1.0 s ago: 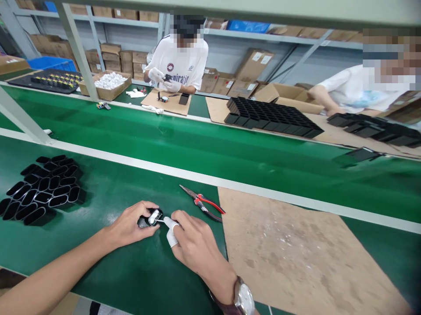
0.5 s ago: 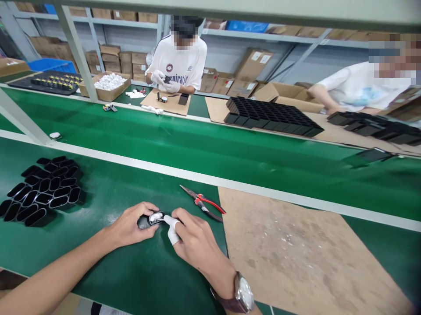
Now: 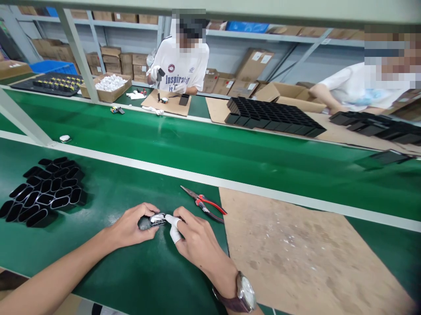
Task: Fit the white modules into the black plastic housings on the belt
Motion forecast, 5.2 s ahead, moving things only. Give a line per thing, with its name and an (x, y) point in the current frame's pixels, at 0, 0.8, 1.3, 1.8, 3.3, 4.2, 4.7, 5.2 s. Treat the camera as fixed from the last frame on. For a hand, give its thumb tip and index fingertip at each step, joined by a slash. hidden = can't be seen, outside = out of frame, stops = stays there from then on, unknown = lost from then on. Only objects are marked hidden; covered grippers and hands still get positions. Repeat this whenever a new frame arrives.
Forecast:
black housing with white module: (151, 221) (150, 221) (151, 221) (148, 222) (151, 222) (154, 173) (147, 147) (147, 147)
white module: (64, 138) (64, 138) (64, 138) (64, 138) (64, 138) (64, 138) (165, 157) (181, 239)
metal tweezers: (168, 217) (165, 218) (168, 217) (168, 209) (182, 209) (194, 207) (204, 205) (196, 209)
left hand: (155, 225)/(154, 218) (154, 225)/(154, 216) (155, 225)/(156, 215) (155, 226)/(159, 217) (155, 227)/(159, 216) (146, 175)/(146, 172) (154, 156)/(150, 147) (162, 216)/(164, 193)
right hand: (179, 223)/(175, 232) (179, 223)/(173, 231) (180, 222)/(173, 227) (172, 220)/(165, 212) (168, 224)/(169, 209) (192, 209)/(181, 198) (192, 209)/(183, 196) (184, 208)/(178, 199)

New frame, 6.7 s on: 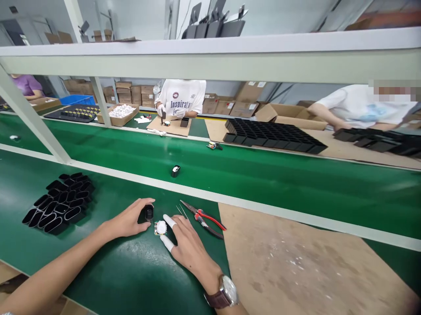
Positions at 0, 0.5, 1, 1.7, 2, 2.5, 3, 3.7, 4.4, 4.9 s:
black plastic housing: (146, 214) (149, 216) (152, 222) (152, 225) (152, 225) (152, 224) (151, 228) (150, 226) (146, 220) (145, 223)
white module: (160, 227) (165, 216) (159, 220) (159, 221) (158, 221) (153, 218) (156, 226) (152, 220) (149, 218) (147, 219)
left hand: (148, 222)/(154, 201) (150, 226)/(152, 199) (153, 229)/(160, 210) (154, 231)/(161, 214) (155, 233)/(161, 215) (155, 233)/(159, 216) (155, 235)/(161, 218) (152, 234)/(159, 217) (149, 229)/(153, 211) (149, 230)/(154, 213)
right hand: (166, 233)/(162, 216) (172, 224)/(170, 209) (168, 230)/(163, 215) (167, 231)/(159, 223) (166, 232)/(161, 219) (159, 234)/(156, 227) (162, 233)/(158, 219) (164, 233)/(158, 224) (166, 234)/(160, 224) (164, 235)/(157, 226)

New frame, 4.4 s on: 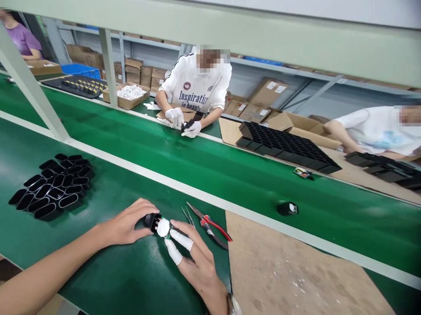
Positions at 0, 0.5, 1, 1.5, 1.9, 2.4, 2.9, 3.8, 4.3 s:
black plastic housing: (152, 221) (150, 224) (154, 227) (155, 227) (158, 229) (158, 235) (158, 226) (157, 232) (157, 234)
metal tweezers: (189, 220) (189, 220) (189, 220) (189, 220) (189, 220) (185, 219) (172, 228) (176, 231) (174, 232)
left hand: (154, 232)/(161, 213) (154, 232)/(163, 216) (156, 236)/(165, 222) (158, 238)/(164, 219) (155, 235)/(163, 224) (157, 246)/(170, 219) (158, 238)/(164, 216) (153, 237)/(170, 213) (156, 242)/(170, 217)
right hand: (173, 241)/(171, 232) (171, 241)/(167, 233) (169, 241)/(164, 235) (167, 239)/(163, 227) (173, 234)/(168, 223) (197, 231)/(187, 227) (184, 238)/(174, 235) (190, 240)/(177, 236) (184, 239)/(173, 236)

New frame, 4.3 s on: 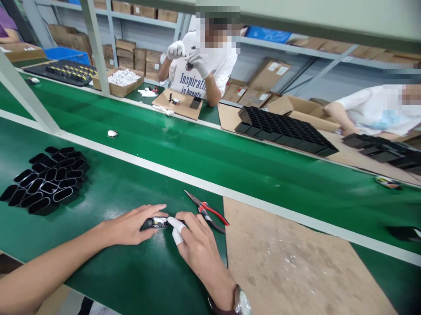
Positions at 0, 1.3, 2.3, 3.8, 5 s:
black plastic housing: (155, 223) (156, 224) (187, 237) (212, 154) (212, 154)
white module: (160, 221) (161, 222) (194, 235) (234, 164) (234, 164)
white module: (112, 134) (112, 134) (112, 134) (169, 225) (175, 213)
metal tweezers: (172, 220) (175, 219) (183, 207) (195, 214) (195, 214)
left hand: (154, 230)/(167, 206) (155, 230)/(167, 206) (156, 212)/(156, 214) (104, 198)/(99, 189) (150, 210)/(153, 188)
right hand: (182, 226)/(171, 224) (186, 222)/(175, 218) (189, 218)/(180, 204) (168, 220)/(167, 214) (173, 218)/(170, 203)

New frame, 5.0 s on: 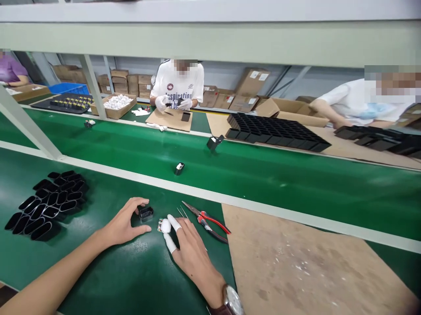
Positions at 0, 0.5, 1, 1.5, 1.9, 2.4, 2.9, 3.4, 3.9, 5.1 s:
black plastic housing: (145, 213) (149, 219) (147, 219) (150, 227) (150, 228) (150, 229) (151, 231) (148, 229) (155, 232) (152, 241)
white module: (164, 226) (167, 225) (163, 226) (159, 230) (159, 231) (159, 231) (157, 232) (154, 227) (156, 228) (156, 239)
metal tweezers: (188, 221) (188, 221) (188, 221) (188, 221) (188, 221) (188, 221) (188, 221) (188, 221) (183, 218) (166, 236)
left hand: (148, 226)/(149, 203) (148, 230)/(156, 208) (153, 229)/(152, 202) (152, 233)/(158, 209) (152, 233)/(160, 210) (153, 233)/(160, 210) (154, 237)/(161, 213) (155, 238)/(158, 215) (154, 238)/(158, 216) (159, 249)/(166, 238)
right hand: (171, 232)/(166, 216) (174, 231)/(169, 216) (171, 235)/(168, 222) (168, 238)/(162, 226) (167, 239)/(158, 227) (166, 240)/(160, 229) (164, 243)/(160, 234) (158, 241)/(154, 232) (191, 227)/(183, 221) (175, 242)/(172, 255)

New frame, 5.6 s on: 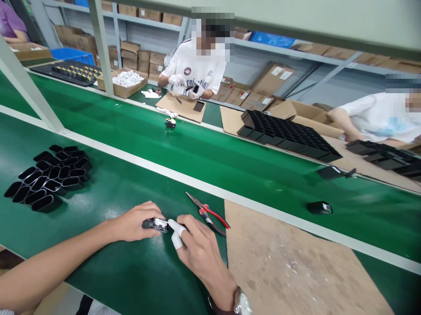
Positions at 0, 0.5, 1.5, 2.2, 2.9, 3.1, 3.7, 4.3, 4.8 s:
metal tweezers: (172, 223) (173, 222) (175, 222) (172, 222) (178, 219) (183, 214) (187, 220) (187, 220) (176, 215)
left hand: (161, 232)/(167, 222) (162, 232)/(167, 222) (160, 231)/(164, 222) (161, 230)/(164, 222) (160, 230)/(163, 223) (160, 230)/(163, 222) (162, 229)/(163, 221) (160, 228)/(162, 222) (160, 224)/(162, 215)
right hand: (182, 229)/(173, 229) (182, 230)/(172, 232) (187, 230)/(180, 236) (183, 229)/(174, 234) (190, 225)/(179, 219) (196, 223)/(185, 215) (166, 229)/(158, 221) (167, 229)/(157, 219) (185, 221)/(177, 213)

